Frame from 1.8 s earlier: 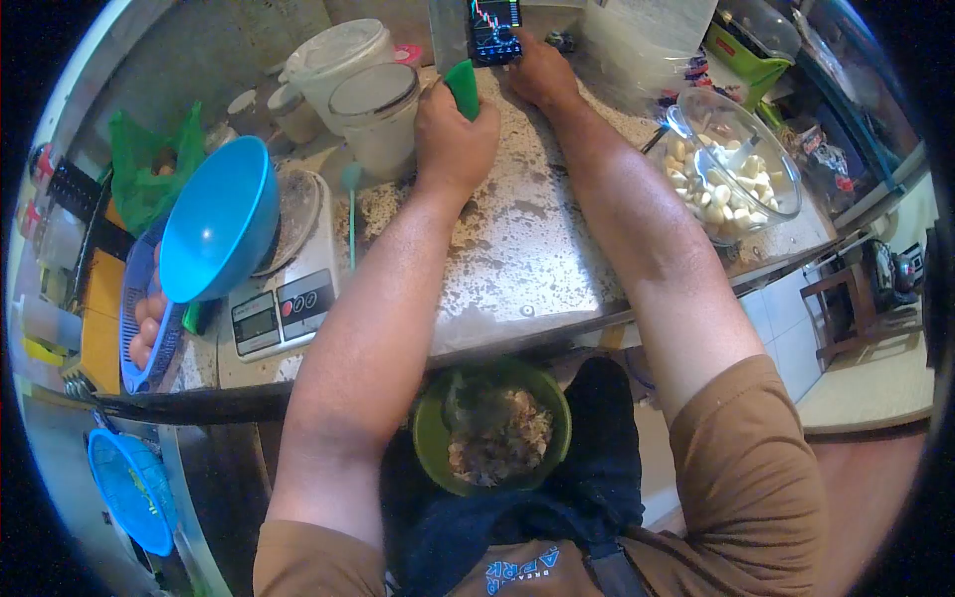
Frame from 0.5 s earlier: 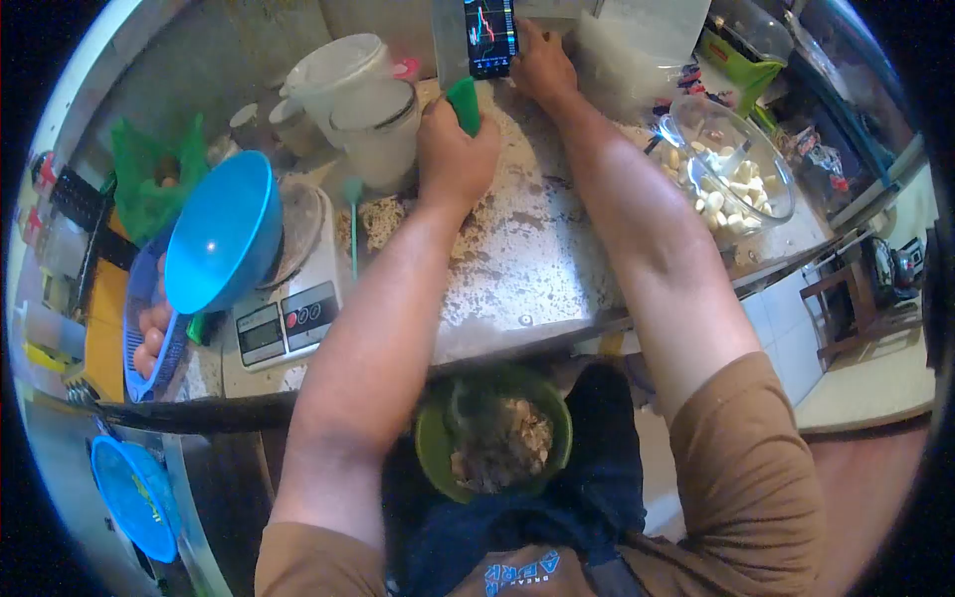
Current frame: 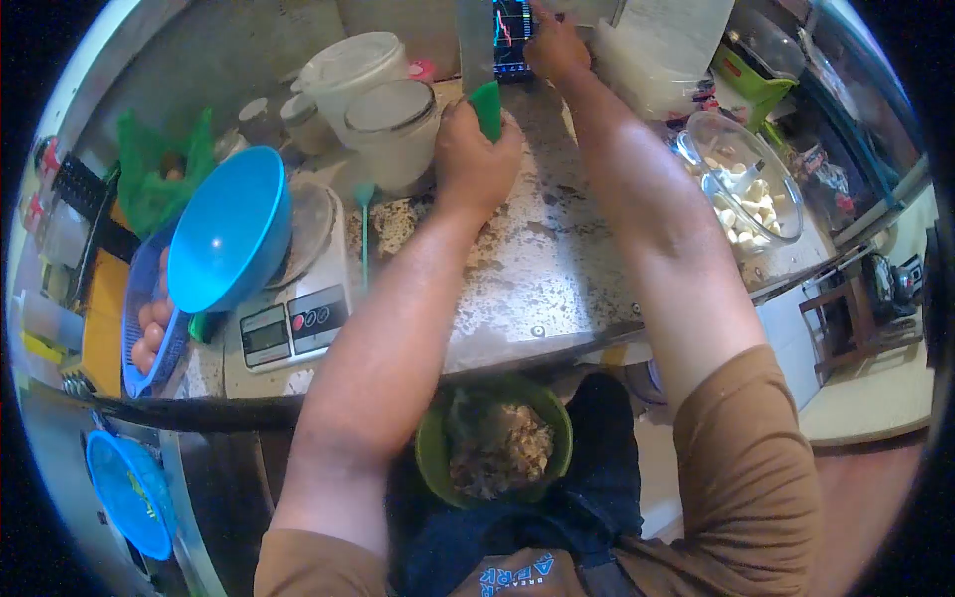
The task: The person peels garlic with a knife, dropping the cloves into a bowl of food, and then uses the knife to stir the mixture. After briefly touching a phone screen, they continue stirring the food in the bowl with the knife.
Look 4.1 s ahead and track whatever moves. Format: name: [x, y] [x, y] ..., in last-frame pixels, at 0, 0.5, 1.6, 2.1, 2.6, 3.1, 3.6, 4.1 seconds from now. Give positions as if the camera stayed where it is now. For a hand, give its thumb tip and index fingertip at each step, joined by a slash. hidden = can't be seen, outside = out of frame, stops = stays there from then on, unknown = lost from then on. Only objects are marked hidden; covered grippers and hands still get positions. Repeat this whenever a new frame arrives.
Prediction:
right hand: [533, 41]/[537, 11] [541, 63]/[554, 24] [532, 70]/[524, 41] [531, 69]/[539, 40] [528, 69]/[535, 40] [532, 71]/[529, 43] [525, 72]/[525, 41] [542, 60]/[546, 49]

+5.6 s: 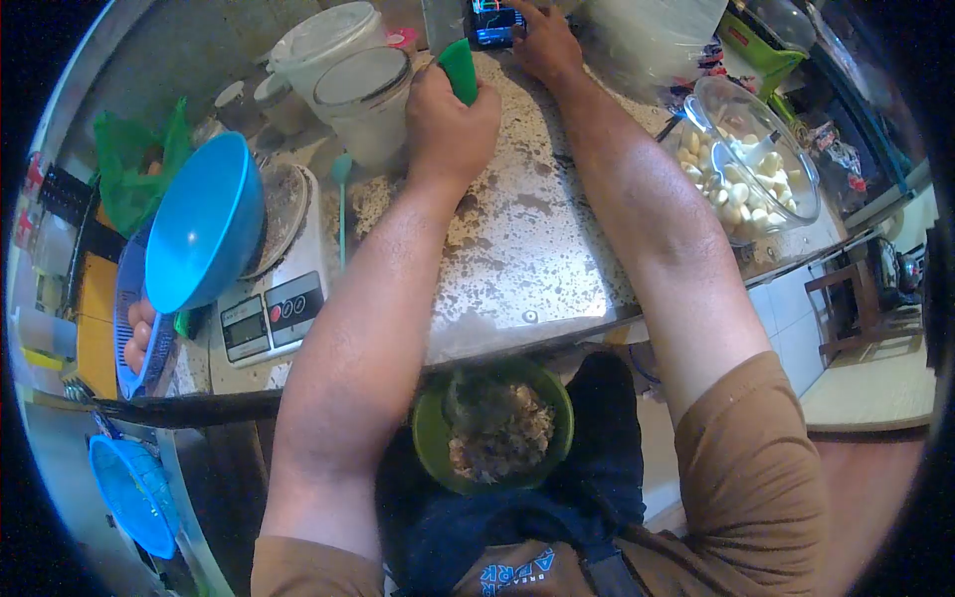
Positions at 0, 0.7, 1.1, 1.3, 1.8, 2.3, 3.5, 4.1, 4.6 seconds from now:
right hand: [504, 47]/[514, 3] [509, 51]/[510, 12] [509, 48]/[511, 11] [510, 45]/[511, 7] [509, 44]/[513, 7] [508, 48]/[512, 11] [521, 27]/[531, 18] [528, 25]/[533, 19] [527, 22]/[534, 9]

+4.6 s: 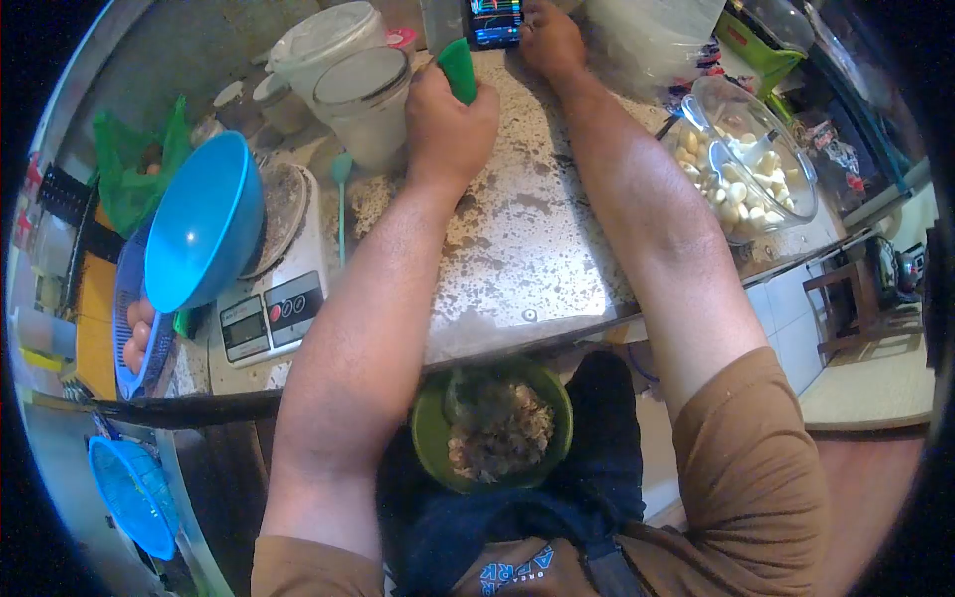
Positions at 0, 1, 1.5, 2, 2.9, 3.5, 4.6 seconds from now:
right hand: [526, 22]/[533, 9] [504, 44]/[510, 16] stops

